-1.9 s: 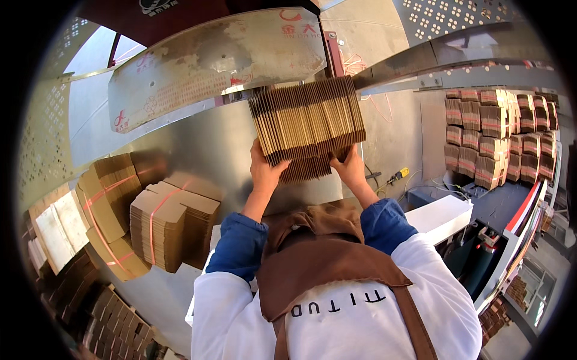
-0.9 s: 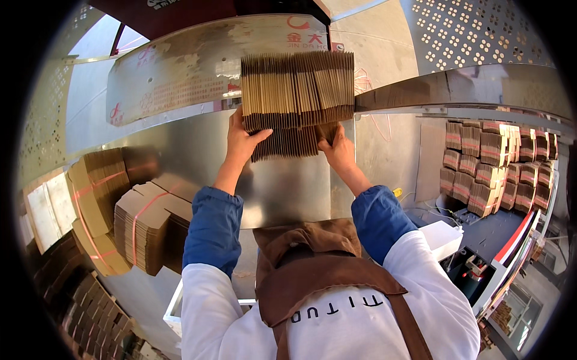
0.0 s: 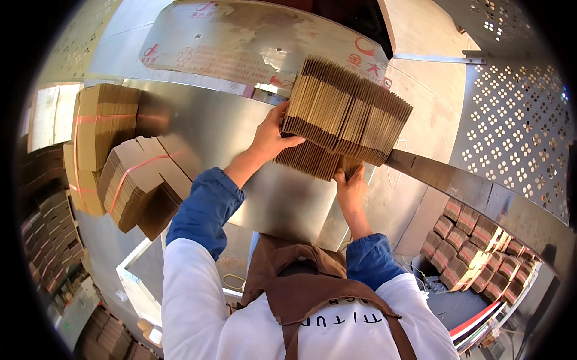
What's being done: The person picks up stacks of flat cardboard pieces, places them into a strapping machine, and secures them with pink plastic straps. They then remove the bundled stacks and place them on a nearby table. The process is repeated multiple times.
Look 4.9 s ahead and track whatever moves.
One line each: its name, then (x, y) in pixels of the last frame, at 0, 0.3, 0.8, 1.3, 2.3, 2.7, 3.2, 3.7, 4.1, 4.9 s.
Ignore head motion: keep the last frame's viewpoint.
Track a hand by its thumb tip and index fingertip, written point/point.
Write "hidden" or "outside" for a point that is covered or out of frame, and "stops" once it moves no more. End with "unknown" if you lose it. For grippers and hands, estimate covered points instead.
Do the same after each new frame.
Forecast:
stack of flat cardboard blanks: (344, 117) (345, 115) (344, 115) (344, 116) (343, 115) (307, 170) (287, 180) (283, 184) (279, 196) (277, 195)
left hand: (302, 139)/(288, 102) (303, 138)/(288, 102) (304, 136)/(291, 100) (303, 137)/(290, 101) (306, 135)/(293, 100) (274, 190)/(256, 148) (239, 174)/(249, 155) (220, 166)/(226, 158) (263, 159)/(259, 122) (261, 162)/(273, 120)
right hand: (338, 170)/(362, 161) (339, 169)/(362, 160) (339, 168)/(362, 159) (337, 169)/(360, 159) (338, 166)/(362, 157) (326, 210)/(344, 195) (318, 233)/(333, 209) (273, 223)/(281, 203) (268, 229)/(287, 194) (278, 226)/(308, 219)

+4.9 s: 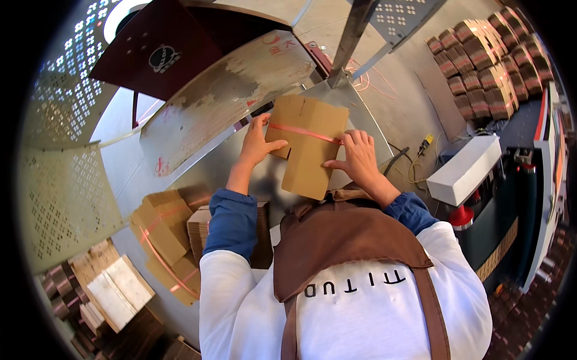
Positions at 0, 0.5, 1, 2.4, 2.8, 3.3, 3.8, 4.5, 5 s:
stack of flat cardboard blanks: (307, 142) (310, 145) (313, 147) (316, 139) (323, 130) (330, 110) stops
cardboard stack with a pink strap: (200, 232) (200, 232) (200, 232) (200, 232) (200, 232) (200, 232) (200, 232) (212, 239) (241, 186)
left hand: (285, 143)/(269, 116) (289, 145)/(275, 123) (292, 148)/(274, 130) (292, 140)/(273, 124) (295, 148)/(295, 142) (300, 114)/(299, 117) (249, 189)/(230, 189) (219, 260)/(222, 240) (249, 211)/(254, 205)
right hand: (330, 164)/(340, 139) (333, 165)/(344, 151) (337, 167)/(347, 155) (349, 125)/(359, 111) (354, 119)/(360, 110) (368, 102)/(374, 94) (320, 109)/(314, 97) (203, 199)/(207, 186) (268, 203)/(231, 189)

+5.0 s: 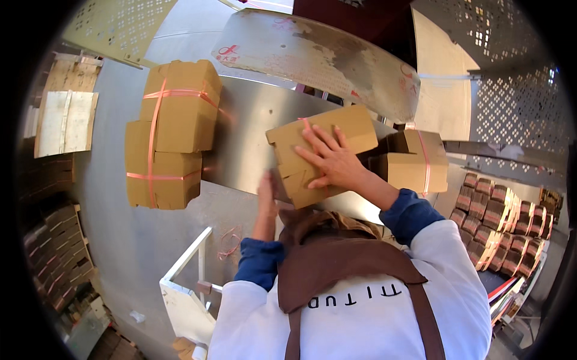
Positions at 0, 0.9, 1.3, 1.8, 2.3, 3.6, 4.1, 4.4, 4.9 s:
stack of flat cardboard blanks: (410, 164) (410, 164) (411, 168) (407, 173) (413, 173) (411, 123) (437, 122) (424, 122) (425, 122)
cardboard stack with a pink strap: (320, 153) (306, 149) (312, 145) (326, 148) (352, 148) (349, 82) (354, 84) stops
left hand: (268, 168)/(271, 165) (278, 132)/(270, 127) (286, 120)/(278, 117) (305, 127)/(294, 125) (337, 123)/(318, 113) (323, 85)/(312, 81) (329, 86)/(320, 83) (326, 77)/(319, 79) (325, 64)/(321, 72)
right hand: (312, 184)/(298, 144) (463, 173)/(464, 151) (420, 183)/(426, 170) (415, 188)/(422, 175) (418, 190)/(423, 181) (421, 150)/(415, 150) (425, 129)/(435, 117) (381, 115)/(390, 95) (387, 115)/(393, 96)

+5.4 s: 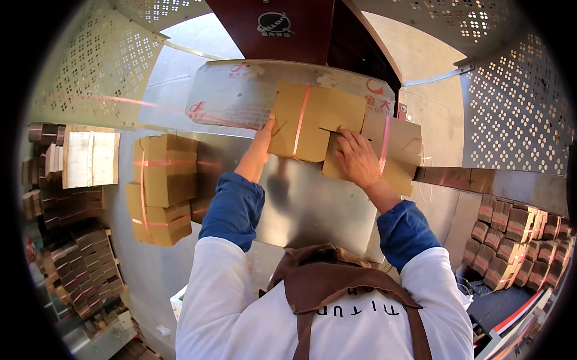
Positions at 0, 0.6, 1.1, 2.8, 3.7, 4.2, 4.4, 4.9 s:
stack of flat cardboard blanks: (379, 151) (377, 152) (376, 153) (365, 174) (366, 139) (378, 145) stops
cardboard stack with a pink strap: (311, 121) (309, 121) (309, 122) (288, 186) (341, 206) (355, 210) stops
cross-strapped double cardboard bundle: (163, 188) (163, 188) (163, 188) (163, 188) (163, 188) (163, 188) (165, 189) (204, 173)
left hand: (272, 115)/(277, 120) (272, 119)/(279, 124) (271, 120)/(276, 122) (282, 150)/(281, 158) (328, 191)/(327, 184) (162, 186)/(143, 175) (141, 194)/(146, 188) (177, 174)/(189, 173)
right hand: (341, 153)/(342, 138) (338, 153)/(341, 141) (337, 155)/(341, 142) (337, 214)/(351, 208) (382, 194)/(386, 186) (285, 214)/(296, 195) (198, 200)/(215, 187) (223, 180)/(242, 177)

